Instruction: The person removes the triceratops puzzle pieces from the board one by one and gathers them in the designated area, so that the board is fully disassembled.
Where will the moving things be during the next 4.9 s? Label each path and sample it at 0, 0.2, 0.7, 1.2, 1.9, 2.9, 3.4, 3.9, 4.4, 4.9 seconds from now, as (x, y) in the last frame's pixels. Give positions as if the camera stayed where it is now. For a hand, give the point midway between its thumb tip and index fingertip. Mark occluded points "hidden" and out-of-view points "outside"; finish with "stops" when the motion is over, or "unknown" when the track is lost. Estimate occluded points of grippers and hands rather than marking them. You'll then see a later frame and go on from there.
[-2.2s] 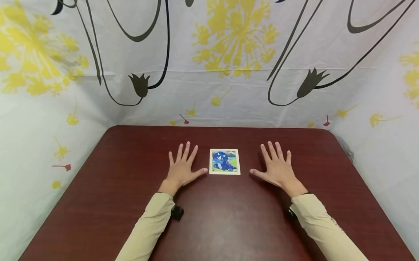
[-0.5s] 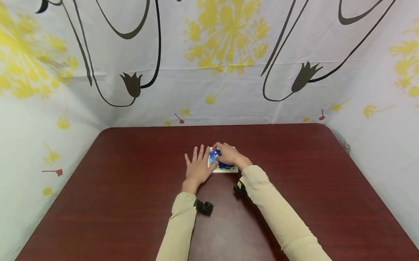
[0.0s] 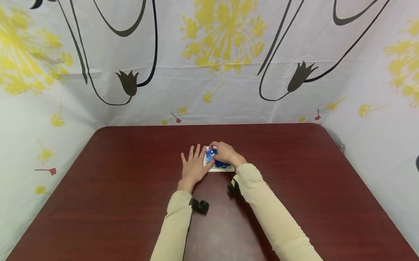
blue and lavender corner puzzle piece: (209, 152) (209, 152) (209, 152) (209, 152) (209, 151) (208, 151) (210, 150) (229, 146) (235, 148) (235, 149)
right hand: (215, 153) (214, 153) (215, 154) (214, 155) (213, 153) (213, 153) (213, 150) (233, 146) (240, 149) (240, 150)

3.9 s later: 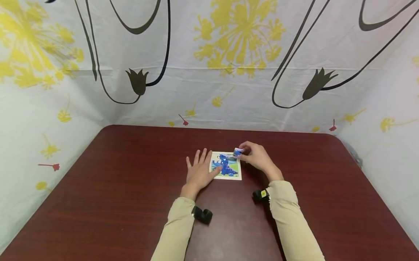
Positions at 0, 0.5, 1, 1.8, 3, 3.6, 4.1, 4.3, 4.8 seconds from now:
right hand: (243, 152) (249, 155) (249, 156) (249, 155) (223, 158) (223, 158) (224, 158) (223, 158) (224, 154)

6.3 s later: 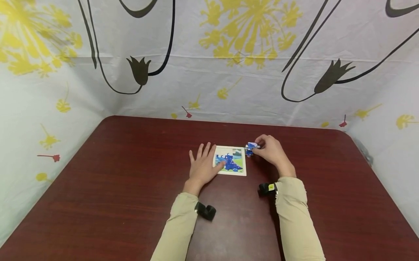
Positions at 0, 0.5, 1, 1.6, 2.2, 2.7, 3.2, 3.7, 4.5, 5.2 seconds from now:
blue and white edge puzzle piece: (252, 146) (260, 150) stops
right hand: (259, 147) (266, 151) (268, 152) (267, 150) (255, 145) (225, 157) (224, 157) (239, 152) (240, 155) (239, 155)

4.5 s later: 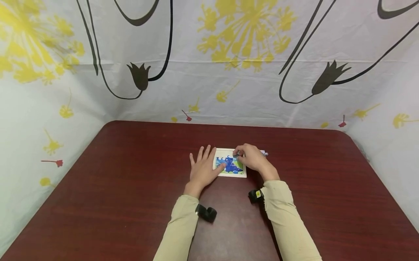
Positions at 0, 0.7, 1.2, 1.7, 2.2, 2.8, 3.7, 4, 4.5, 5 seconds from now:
corner puzzle piece with gray mountain: (237, 154) (240, 154) (239, 153) (237, 153) (236, 153) (237, 154) (240, 153) (253, 146) (271, 146) (272, 152)
right hand: (239, 157) (239, 157) (239, 153) (237, 154) (238, 154) (238, 155) (245, 153) (259, 145) (277, 146) (278, 152)

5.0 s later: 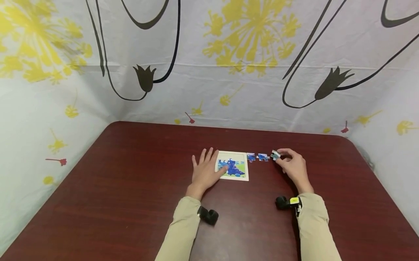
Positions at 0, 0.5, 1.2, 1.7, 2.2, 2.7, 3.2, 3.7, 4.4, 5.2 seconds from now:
light blue edge puzzle piece: (222, 163) (222, 163) (222, 163) (222, 163) (222, 163) (222, 163) (222, 163) (222, 164) (223, 163) (241, 160)
right hand: (281, 155) (280, 156) (281, 155) (284, 153) (295, 146) (230, 161) (229, 162) (229, 162) (230, 162) (248, 160)

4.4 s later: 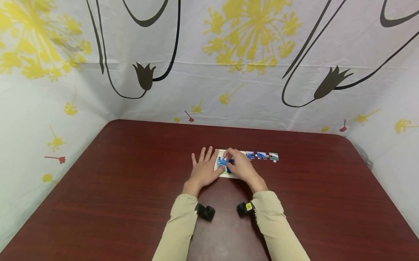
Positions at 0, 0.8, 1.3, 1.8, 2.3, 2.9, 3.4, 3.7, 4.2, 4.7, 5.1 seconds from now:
light blue edge puzzle piece: (223, 162) (240, 159) (256, 160) (254, 165) (253, 165) (252, 165) (253, 165) (252, 165) hidden hidden hidden
right hand: (229, 160) (248, 159) (263, 159) (262, 163) (261, 163) (260, 162) (261, 162) (261, 161) (251, 159) (234, 162) (234, 162)

